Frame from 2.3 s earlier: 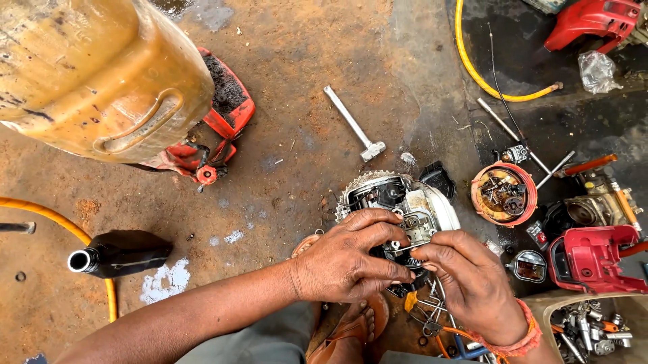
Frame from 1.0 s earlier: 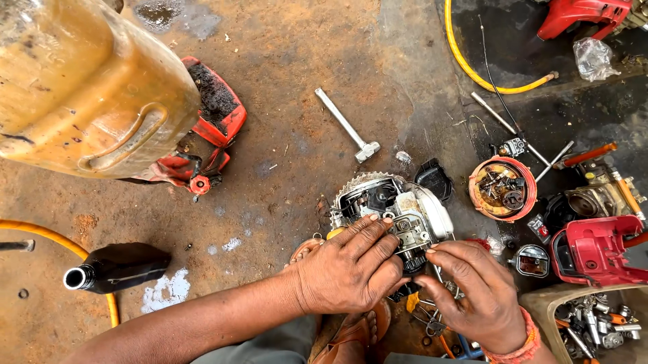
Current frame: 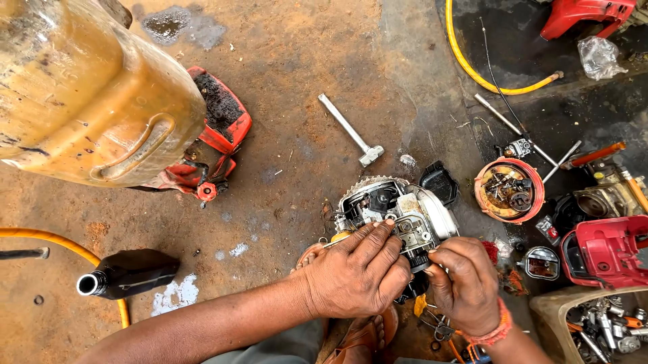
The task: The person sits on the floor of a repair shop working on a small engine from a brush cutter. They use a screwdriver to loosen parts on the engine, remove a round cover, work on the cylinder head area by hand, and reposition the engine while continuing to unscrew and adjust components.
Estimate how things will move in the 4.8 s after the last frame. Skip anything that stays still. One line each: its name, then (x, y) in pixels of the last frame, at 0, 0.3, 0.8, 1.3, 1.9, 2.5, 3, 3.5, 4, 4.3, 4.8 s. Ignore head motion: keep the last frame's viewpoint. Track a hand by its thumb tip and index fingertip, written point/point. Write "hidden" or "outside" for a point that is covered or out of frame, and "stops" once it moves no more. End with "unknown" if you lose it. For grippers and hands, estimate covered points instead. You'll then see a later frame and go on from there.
left hand: (396, 280)/(394, 261) (399, 277)/(393, 258) (410, 281)/(398, 261) (404, 272)/(397, 262) (402, 276)/(397, 259) (410, 294)/(405, 261) (414, 296)/(406, 257) (405, 290)/(407, 265) (372, 285)/(412, 273) (365, 271)/(402, 262) (373, 283)/(408, 274)
right hand: (423, 263)/(432, 252) (416, 269)/(428, 249) (419, 264)/(426, 247) (426, 260)/(430, 243) (431, 258)/(433, 244) (424, 258)/(434, 247) (423, 258)/(431, 253) (428, 273)/(430, 257) (423, 276)/(425, 269) (425, 268)/(426, 254) (423, 254)/(409, 238)

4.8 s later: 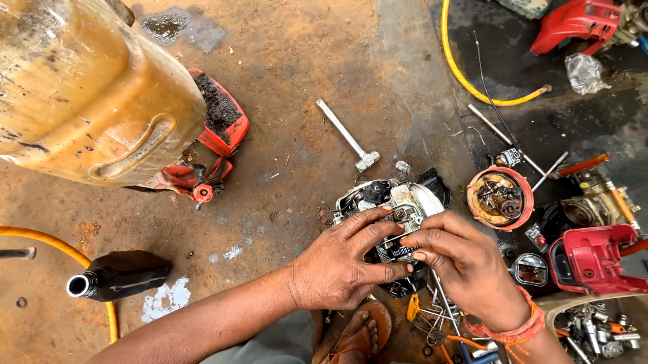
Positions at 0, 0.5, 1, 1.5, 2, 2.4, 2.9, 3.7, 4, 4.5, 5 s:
left hand: (373, 282)/(408, 272) (391, 290)/(399, 260) (393, 276)/(395, 257) (393, 276)/(385, 267) (395, 273)/(396, 268) (406, 266)/(395, 260) (411, 263)/(401, 247) (401, 262)/(400, 240) (400, 271)/(410, 253) (394, 260)/(409, 240) (398, 266)/(407, 241)
right hand: (421, 254)/(408, 238) (433, 267)/(410, 250) (428, 270)/(432, 246) (422, 275)/(424, 251) (432, 283)/(423, 251) (425, 259)/(422, 238) (433, 244)/(423, 231) (419, 247)/(418, 233) (424, 258)/(423, 243) (430, 262)/(435, 234) (397, 275)/(420, 253)

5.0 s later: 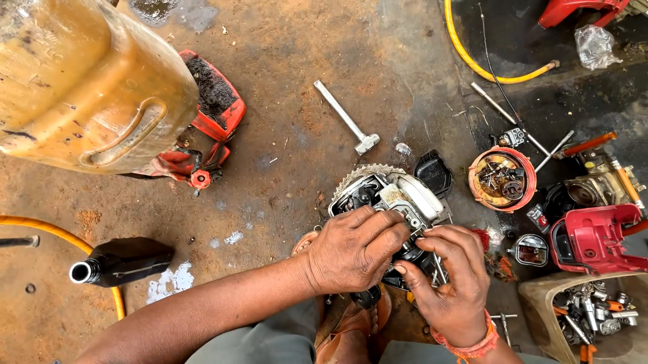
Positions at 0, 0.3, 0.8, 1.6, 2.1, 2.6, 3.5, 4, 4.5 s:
small engine block: (386, 220) (386, 217) (392, 221) (370, 225) (382, 231) (383, 231) (391, 225) (394, 221) (396, 220)
green-handled screwdriver: (456, 245) (456, 245) (456, 245) (456, 245) (452, 245) (462, 260) (518, 297) (555, 322) (502, 304)
left hand: (397, 255)/(406, 231) (385, 258)/(402, 236) (379, 242)/(399, 223) (327, 174)/(346, 179) (345, 186)/(360, 185) (351, 183)/(355, 186) (363, 188)/(364, 189) stops
right hand: (396, 265)/(420, 242) (444, 266)/(462, 235) (398, 281)/(450, 219) (491, 231)/(507, 196) (460, 257)/(459, 252) (466, 273)/(482, 263) (630, 319)/(635, 294) (544, 327)/(549, 306) (514, 293)/(493, 328)

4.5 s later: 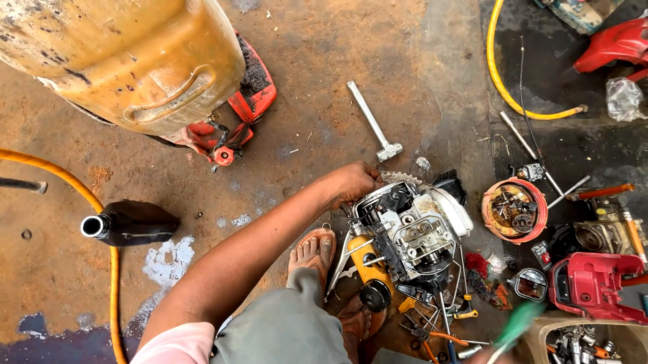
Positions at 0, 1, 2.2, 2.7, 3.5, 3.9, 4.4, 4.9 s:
green-handled screwdriver: (509, 334) (445, 193) (444, 196) (446, 197) stops
right hand: (520, 326)/(494, 356) (418, 217)/(418, 207) (423, 212)/(428, 203) (421, 215)/(428, 204) stops

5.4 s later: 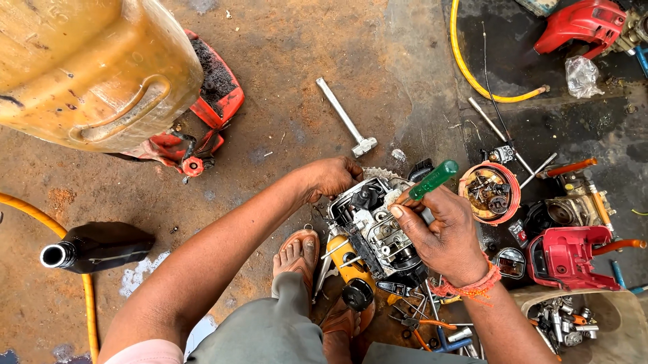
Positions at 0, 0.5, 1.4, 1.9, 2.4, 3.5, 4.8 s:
small engine block: (379, 229) (379, 228) (377, 228) (378, 229) (384, 231) (426, 249) (421, 244)
green-handled screwdriver: (419, 189) (421, 189) (420, 189) (420, 189) (461, 172) hidden hidden
left hand: (363, 195)/(362, 194) (361, 193)/(363, 193) (362, 194)/(364, 192) (363, 193)/(361, 193) (365, 244)/(350, 171) (382, 281)/(435, 219) (397, 279)/(402, 243)
right hand: (395, 210)/(400, 200) (395, 210)/(401, 199) (395, 211)/(401, 199) (395, 211)/(400, 199) (418, 198)/(421, 194) (449, 284)/(457, 266) (419, 264)/(426, 247)

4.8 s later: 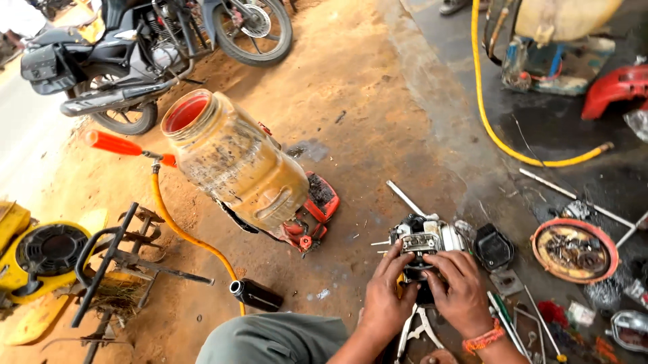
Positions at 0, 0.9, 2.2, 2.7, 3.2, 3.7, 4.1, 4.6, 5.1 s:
left hand: (416, 283)/(410, 253) (419, 278)/(423, 270) (413, 281)/(420, 269) (412, 282)/(420, 267) (419, 278)/(417, 269) (423, 277)/(415, 265) (426, 276)/(415, 261) stops
right hand: (430, 271)/(429, 256) (441, 267)/(441, 258) (429, 266)/(422, 256) (440, 272)/(428, 257) (443, 270)/(427, 256) (445, 278)/(442, 257) (441, 273)/(446, 258) stops

